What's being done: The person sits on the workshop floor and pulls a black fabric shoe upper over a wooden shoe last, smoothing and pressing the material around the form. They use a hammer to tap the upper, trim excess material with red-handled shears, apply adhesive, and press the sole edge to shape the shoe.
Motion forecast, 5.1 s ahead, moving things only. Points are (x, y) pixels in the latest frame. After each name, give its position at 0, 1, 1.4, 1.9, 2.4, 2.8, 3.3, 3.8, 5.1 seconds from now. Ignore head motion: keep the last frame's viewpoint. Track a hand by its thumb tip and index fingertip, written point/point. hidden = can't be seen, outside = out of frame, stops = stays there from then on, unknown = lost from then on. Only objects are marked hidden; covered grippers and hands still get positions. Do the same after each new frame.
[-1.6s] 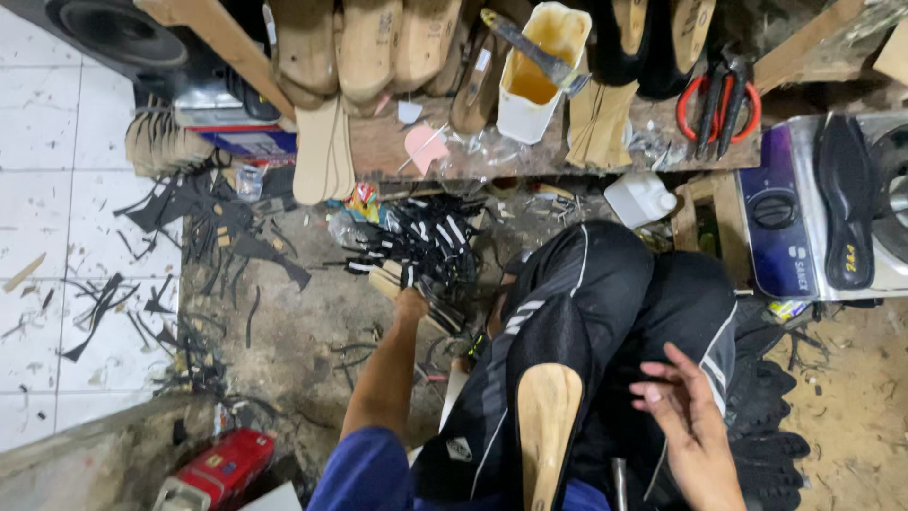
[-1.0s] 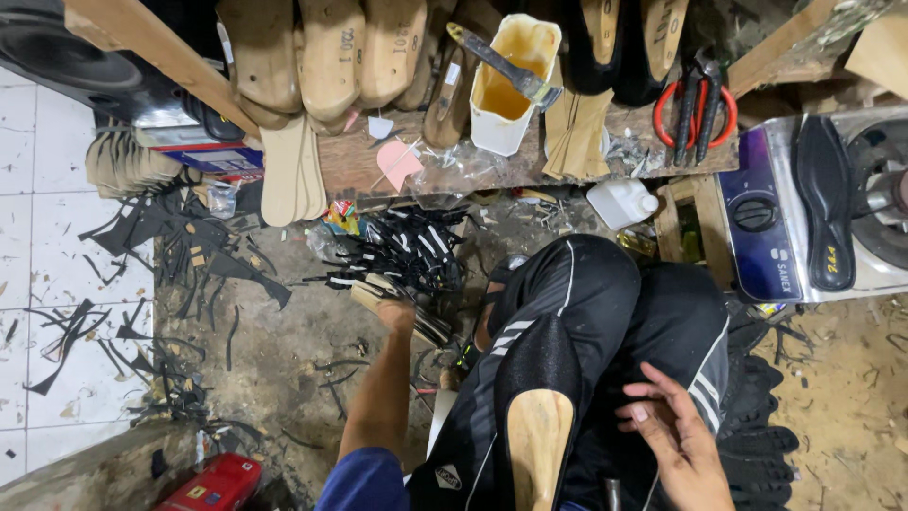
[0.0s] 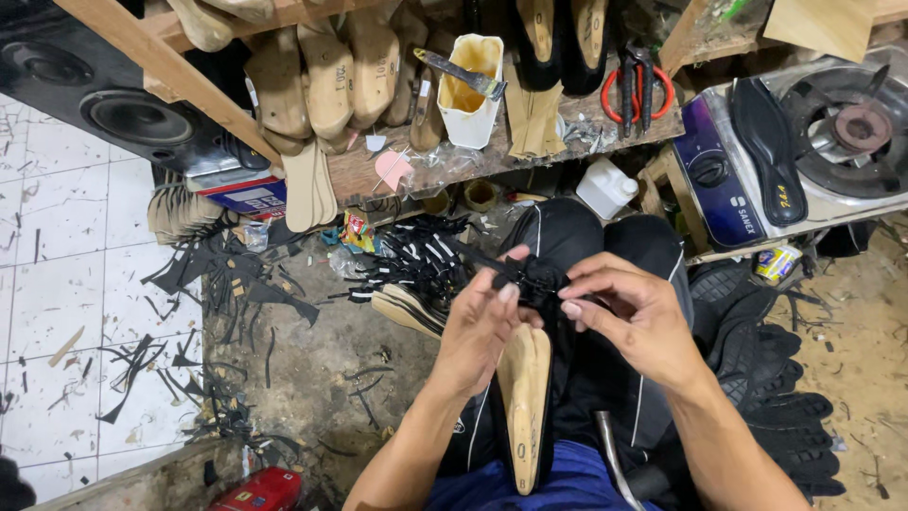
black ruffled strap: (536, 280) (558, 282) (543, 273) (539, 300) (527, 312) (530, 311) (553, 310) (554, 314) (555, 323)
left hand: (512, 293)/(523, 259) (549, 288)/(556, 269) (502, 264)/(511, 251) (497, 294)/(501, 288) (492, 307)/(495, 312) (496, 307)/(496, 299) (515, 306)/(517, 298) (518, 312)/(519, 311) (509, 315)/(505, 313)
right hand: (569, 308)/(561, 289) (572, 293)/(570, 250) (609, 303)/(587, 311) (579, 299)/(578, 296) (567, 311)/(566, 316) (567, 313)/(567, 314) (593, 313)/(592, 313) (597, 319)/(594, 320) (601, 324)/(603, 327)

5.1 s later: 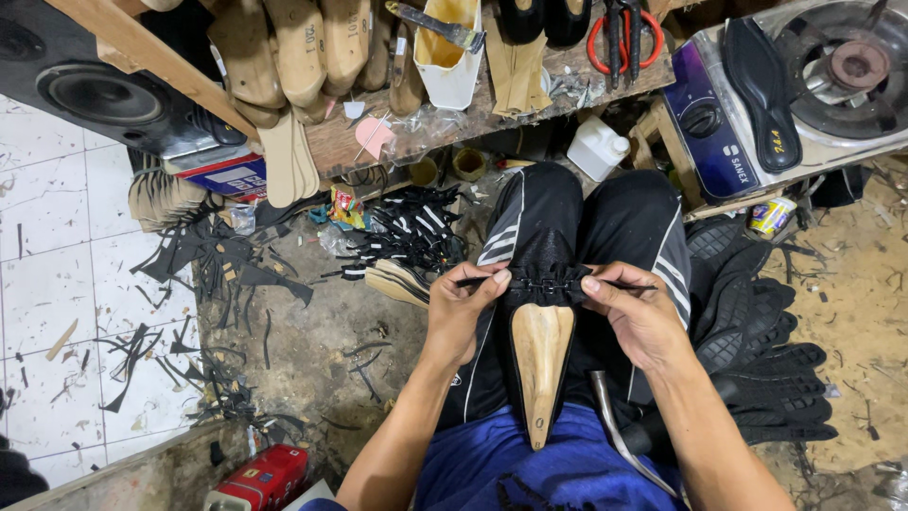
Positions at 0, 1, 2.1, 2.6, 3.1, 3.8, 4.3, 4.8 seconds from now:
black shoe upper on wooden last: (542, 341) (538, 338) (540, 338) (521, 339) (518, 347) (534, 352) (536, 350) (584, 335)
black ruffled strap: (546, 285) (541, 285) (541, 286) (513, 297) (498, 309) (506, 324) (513, 316) (574, 291)
left hand: (500, 280)/(496, 278) (492, 276)/(490, 283) (496, 277)/(490, 286) (478, 275)/(485, 282) (486, 283)/(500, 281) (536, 283)/(551, 278) (533, 290)/(550, 293) (539, 265)/(540, 281)
right hand: (592, 283)/(595, 286) (591, 284)/(594, 288) (592, 282)/(595, 283) (577, 301)/(575, 308) (567, 318)/(565, 326) (559, 353)/(518, 279) (560, 339)/(521, 273) (600, 241)/(588, 240)

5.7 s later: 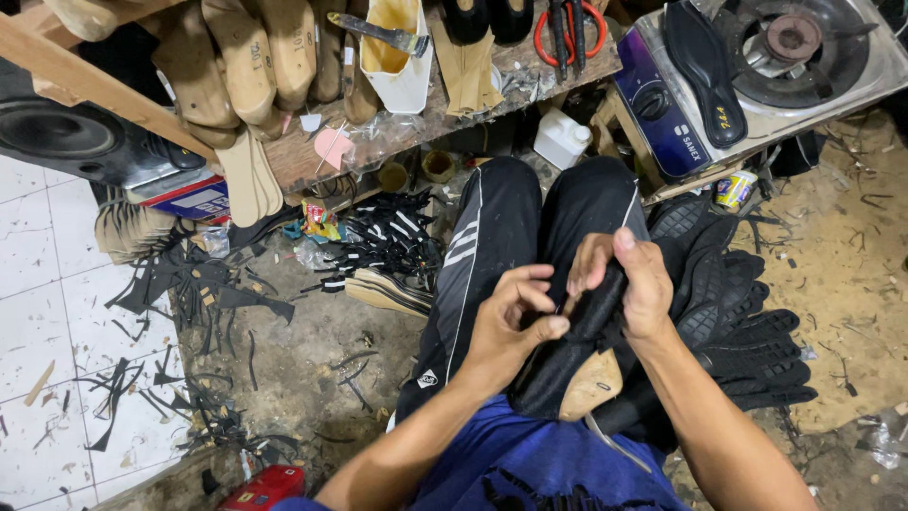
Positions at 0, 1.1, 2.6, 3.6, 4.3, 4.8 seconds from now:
black shoe upper on wooden last: (582, 348) (543, 195) (533, 230) (533, 230) (535, 201) (530, 203)
black ruffled strap: (596, 338) (586, 192) (587, 229) hidden hidden hidden
tan cardboard strip: hidden hidden (465, 75) (545, 123) (535, 180) (529, 185)
left hand: (566, 323)/(553, 308) (535, 229)/(566, 150) (494, 107)/(467, 91) (494, 171)/(500, 156) (458, 176)/(470, 165) (452, 183)/(468, 169)
right hand: (627, 228)/(594, 284) (647, 424)/(616, 379) (654, 333)/(650, 321) (535, 154)/(530, 143) (562, 177)/(563, 170) (564, 192)/(565, 181)

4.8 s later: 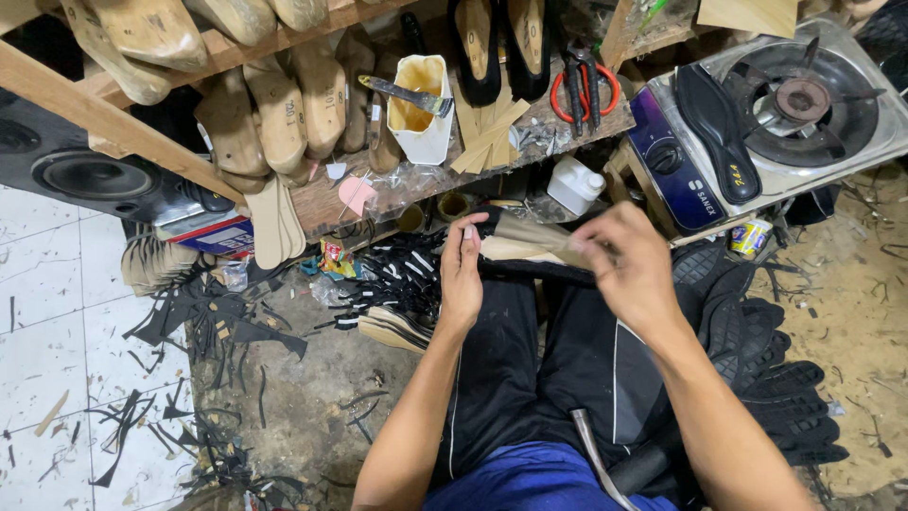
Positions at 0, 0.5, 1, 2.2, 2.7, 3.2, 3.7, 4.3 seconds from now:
black shoe upper on wooden last: (546, 253) (555, 242) (553, 251) (561, 245) (574, 246) stops
tan cardboard strip: (546, 238) (573, 252) (565, 260) (571, 246) (585, 245) stops
black-handled hammer: (599, 466) (599, 466) (599, 466) (599, 466) (880, 342) (747, 345) (675, 258) (731, 291)
left hand: (471, 232)/(486, 219) (475, 232)/(487, 221) (508, 245)/(488, 221) (513, 239)/(485, 214) (527, 236)/(498, 213) (520, 238)/(492, 215) stops
right hand: (582, 245)/(583, 235) (565, 254)/(558, 252) (601, 255)/(608, 258) (661, 437)/(669, 392) (748, 445)/(742, 392) (671, 339)/(684, 315) (641, 316)/(665, 297) (672, 298)/(673, 306)

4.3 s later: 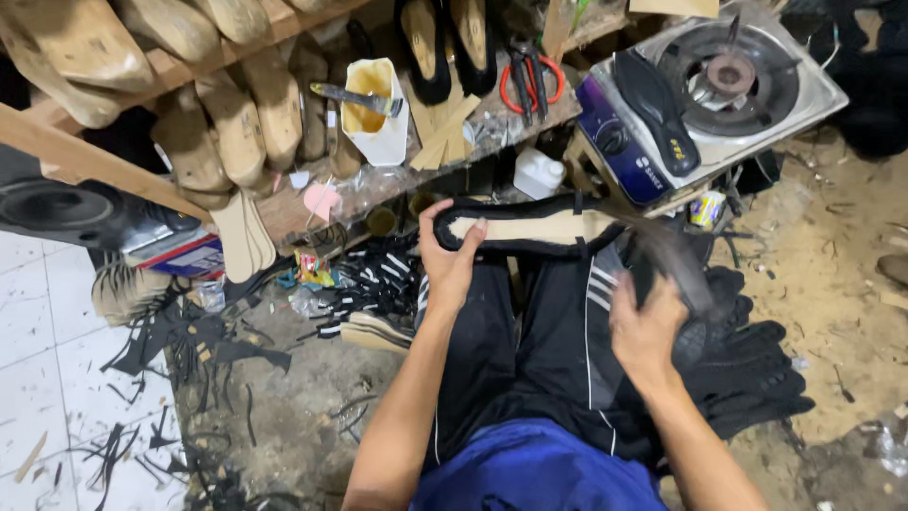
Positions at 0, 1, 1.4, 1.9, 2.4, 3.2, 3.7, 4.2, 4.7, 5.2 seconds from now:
black shoe upper on wooden last: (529, 227) (533, 230) (525, 231) (524, 236) (555, 208) (453, 43) (460, 38) stops
black ruffled strap: (577, 206) (580, 206) (578, 207) (575, 209) (589, 140) hidden hidden hidden hidden hidden
black-handled hammer: (670, 255) (673, 312) (647, 288) (577, 357) (558, 401) stops
left hand: (481, 227)/(451, 204) (438, 218)/(455, 209) (441, 222)/(456, 211) (504, 255)/(488, 206) (559, 278)/(541, 233) (469, 262)/(473, 249) (462, 261)/(467, 247) (317, 214)/(313, 192) (163, 92)/(137, 75) (502, 297)/(479, 247)
right hand: (623, 269)/(626, 277) (604, 349)/(606, 305) (576, 313)/(579, 289) (590, 377)/(592, 350) (555, 337)/(605, 269) (448, 4)/outside (530, 159)/(525, 141) (570, 278)/(563, 269) (552, 277)/(544, 268) (555, 279)/(545, 270)

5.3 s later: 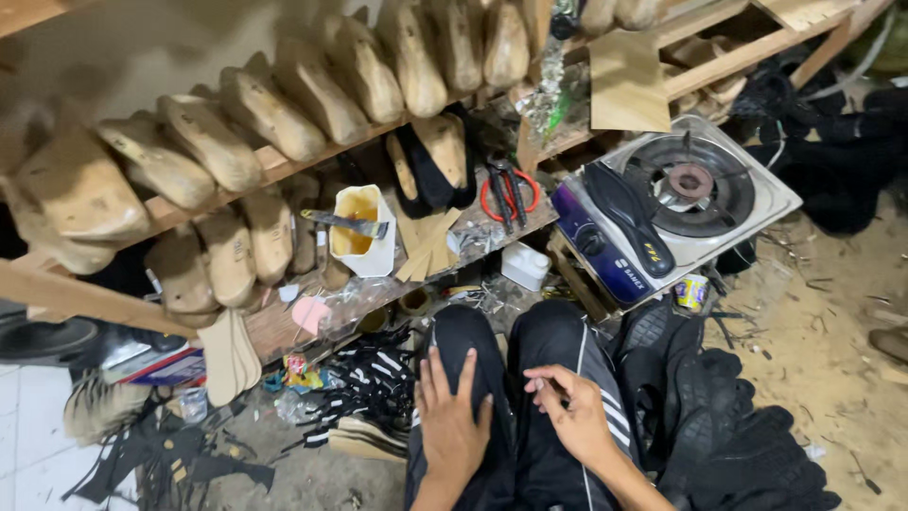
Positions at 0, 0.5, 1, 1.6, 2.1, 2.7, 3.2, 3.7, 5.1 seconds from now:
bare wooden shoe last: hidden hidden hidden (628, 291) (505, 355) (507, 361) (516, 364) (526, 366) (529, 361)
stack of black and tan insoles: (369, 440) (369, 440) (369, 440) (369, 440) (369, 440) (369, 440) (371, 439) (366, 442) (342, 423)
left hand: (490, 400)/(470, 349) (501, 404)/(483, 354) (507, 400)/(488, 356) (475, 389)/(458, 358) (432, 407)/(434, 398) (424, 440)/(432, 435) (381, 437)/(373, 445) (381, 429)/(365, 451) (375, 446)/(392, 431)
right hand: (541, 379)/(529, 372) (737, 21)/outside unknown

